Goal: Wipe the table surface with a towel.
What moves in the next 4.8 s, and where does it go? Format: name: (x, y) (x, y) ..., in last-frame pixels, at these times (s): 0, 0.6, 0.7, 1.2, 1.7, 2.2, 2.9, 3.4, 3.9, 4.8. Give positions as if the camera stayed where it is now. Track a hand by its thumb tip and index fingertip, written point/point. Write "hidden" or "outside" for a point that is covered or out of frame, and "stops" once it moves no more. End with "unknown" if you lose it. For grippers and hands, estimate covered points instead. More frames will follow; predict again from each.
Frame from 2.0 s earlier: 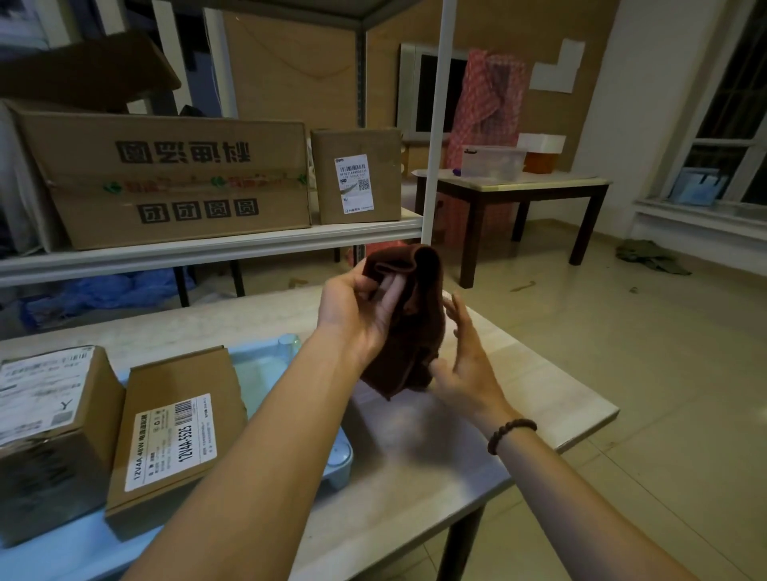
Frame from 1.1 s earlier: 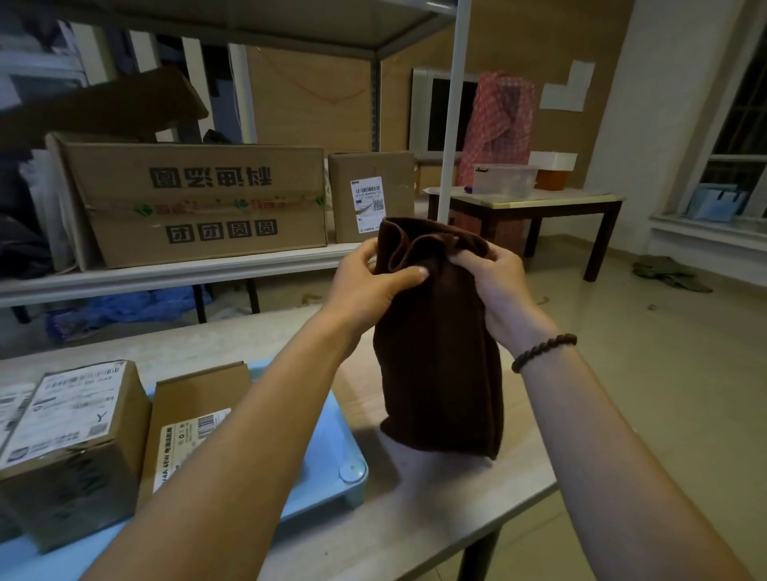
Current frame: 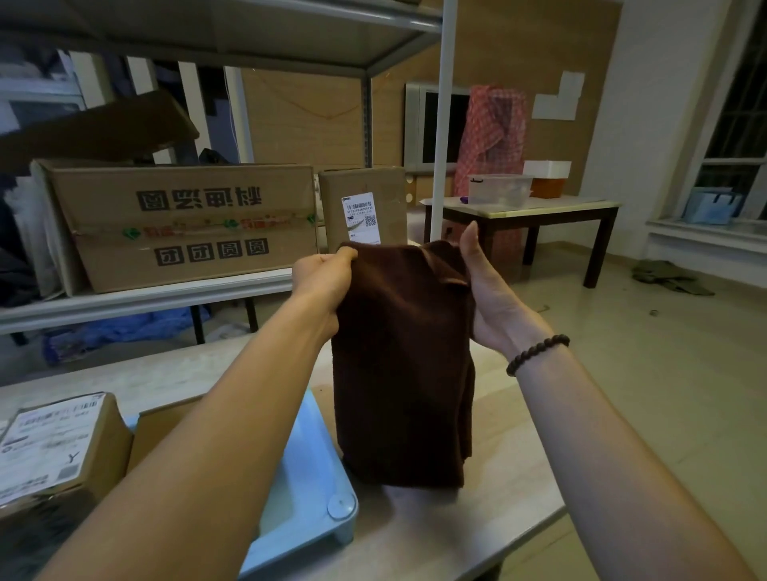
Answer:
dark brown towel: (403, 363) (394, 298) (392, 276) (420, 443) (421, 463) (422, 402) (408, 403) (468, 409) (551, 419) (439, 468)
left hand: (356, 253)/(360, 260) (352, 194)/(360, 186) (351, 176)/(363, 169) (346, 370)/(345, 363) (353, 416)/(338, 387) (348, 424)/(342, 389) (332, 423)/(329, 384) (334, 425)/(330, 374) stops
right hand: (456, 240)/(410, 255) (427, 217)/(427, 208) (431, 206)/(433, 193) (434, 363)/(430, 339) (351, 451)/(357, 420) (378, 383)/(378, 373) (369, 390)/(370, 385) (423, 394)/(426, 394) (507, 388)/(511, 400) (389, 459)/(385, 446)

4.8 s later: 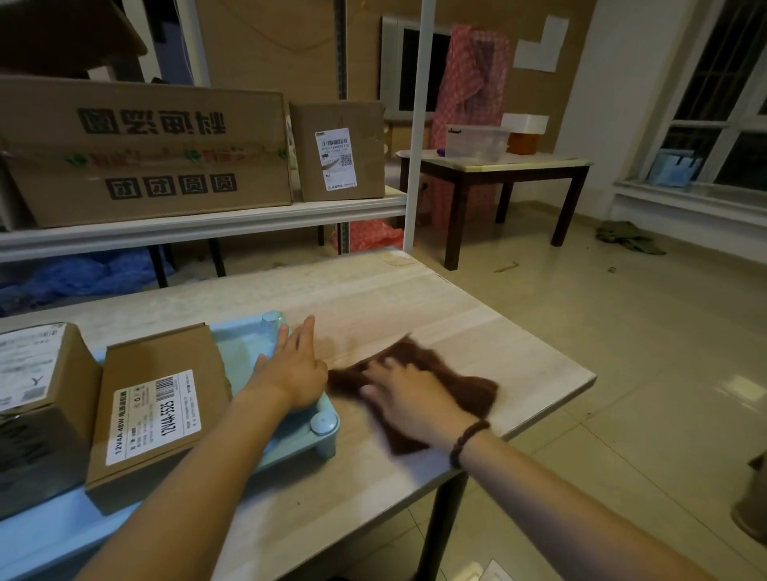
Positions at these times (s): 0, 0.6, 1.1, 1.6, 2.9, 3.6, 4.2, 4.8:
dark brown towel: (413, 393) (426, 368) (424, 366) (388, 326) (412, 333) (470, 351) (462, 359) (448, 357)
right hand: (366, 386)/(362, 376) (381, 366)/(379, 348) (402, 384)/(405, 387) (427, 263)/(424, 250) (406, 315)/(411, 311) (462, 335)/(457, 330) (452, 344)/(443, 337) (454, 328)/(462, 321)

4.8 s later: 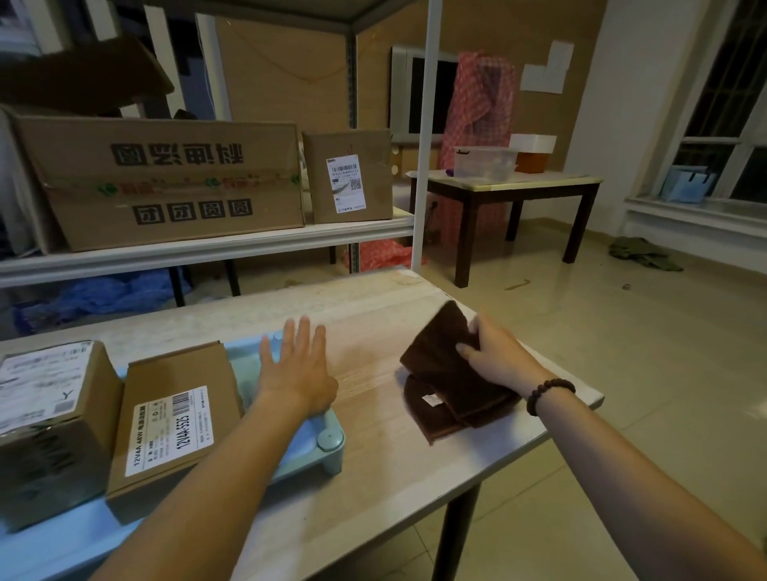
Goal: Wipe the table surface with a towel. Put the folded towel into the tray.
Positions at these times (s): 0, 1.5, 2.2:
dark brown towel: (453, 374) (96, 406) (81, 434)
left hand: (327, 369)/(320, 317) (113, 375)/(115, 344) outside/(69, 553)
right hand: (459, 344)/(467, 338) (116, 396)/(121, 372) outside/(223, 504)

